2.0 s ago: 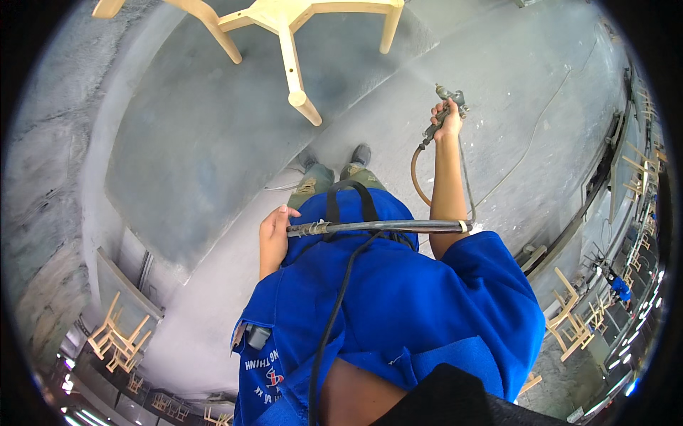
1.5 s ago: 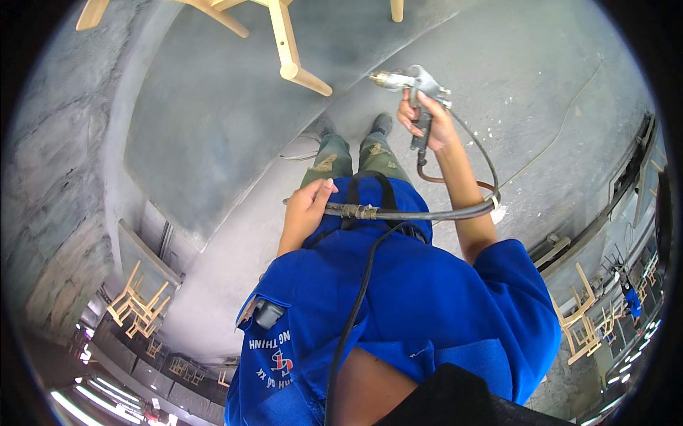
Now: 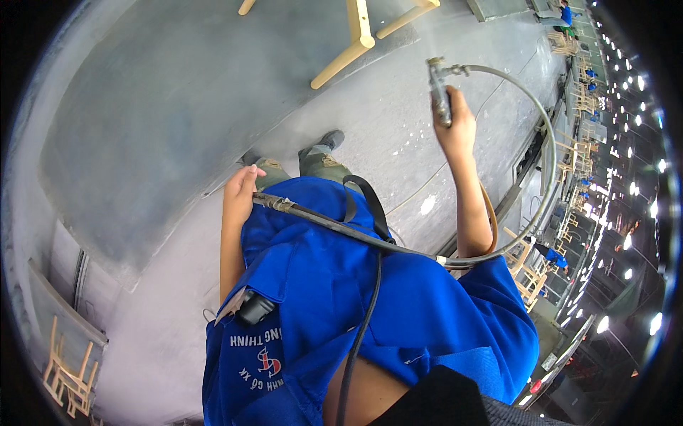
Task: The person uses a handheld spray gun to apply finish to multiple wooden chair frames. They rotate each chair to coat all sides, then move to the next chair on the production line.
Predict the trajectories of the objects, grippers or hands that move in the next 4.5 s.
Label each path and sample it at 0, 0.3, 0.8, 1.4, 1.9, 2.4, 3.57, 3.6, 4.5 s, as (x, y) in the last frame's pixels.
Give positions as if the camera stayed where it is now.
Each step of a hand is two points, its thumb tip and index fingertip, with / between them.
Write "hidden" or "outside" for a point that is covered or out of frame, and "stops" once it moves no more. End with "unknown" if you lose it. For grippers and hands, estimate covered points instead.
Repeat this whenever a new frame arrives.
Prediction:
metal spray gun: (439, 85) (425, 53) (426, 59) (352, 4) (395, 75) (387, 157) hidden hidden hidden
spray gun hose: (368, 240) (377, 207) (377, 202) (345, 203) (340, 209) (362, 197) (521, 202) (523, 199) (565, 147)
left hand: (252, 166)/(262, 176) (251, 184)/(263, 191) (259, 186)/(270, 195) (222, 194)/(237, 198) (229, 175)/(243, 182) (278, 131)/(284, 149) (508, 154)/(495, 156) (511, 152)/(498, 154) (564, 141)/(561, 143)
right hand: (435, 105)/(446, 87) (425, 63)/(432, 55) (416, 63)/(420, 62) (338, 10)/(348, 10) (383, 75)/(382, 79) (392, 166)/(399, 142) (521, 231)/(544, 200) (523, 227)/(547, 198) (512, 123)/(508, 129)

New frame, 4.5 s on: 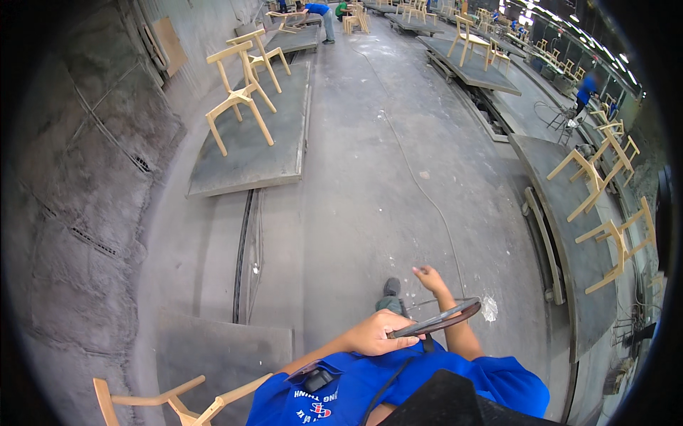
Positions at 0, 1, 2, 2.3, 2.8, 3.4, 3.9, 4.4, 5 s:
spray gun hose: (440, 321) (449, 222) (430, 232) (425, 228) (418, 222) (417, 222) (414, 219) (413, 214) (410, 211)
left hand: (416, 344)/(422, 337) (418, 234)/(408, 243) (396, 247)/(391, 250) (391, 244)/(384, 248) (382, 238)/(375, 242) (383, 240)/(376, 244) (379, 239)/(373, 243) (380, 232)/(373, 237) (377, 232)/(370, 236)
right hand: (412, 269)/(422, 266) (454, 301)/(455, 303) (453, 283)/(454, 285) (452, 279)/(452, 281) (446, 276)/(446, 276) (448, 271)/(447, 272) (446, 267)/(446, 269) (444, 260)/(444, 262) (444, 258)/(444, 259)

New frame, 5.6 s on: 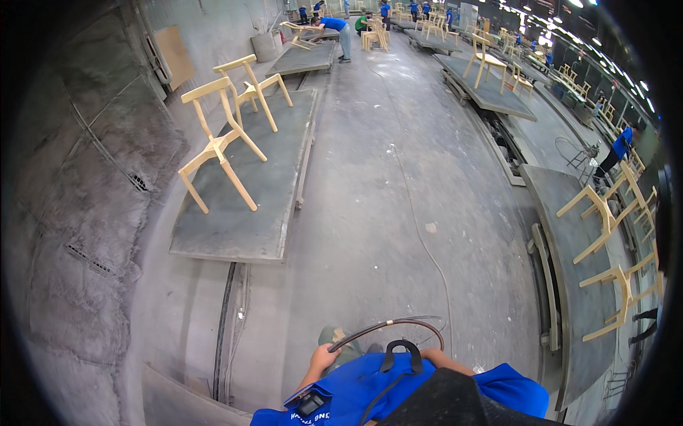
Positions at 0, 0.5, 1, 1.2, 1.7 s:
spray gun hose: (382, 324) (390, 325) (385, 339) (381, 343) (374, 346)
left hand: (341, 350)/(336, 352) (346, 345)/(340, 346) (346, 357)/(341, 355) (342, 363)/(338, 361) (338, 371)/(334, 369)
right hand: (415, 363)/(417, 362) (417, 363)/(419, 361) (428, 371)/(430, 370) (428, 372)/(430, 373) (426, 360)/(428, 361)

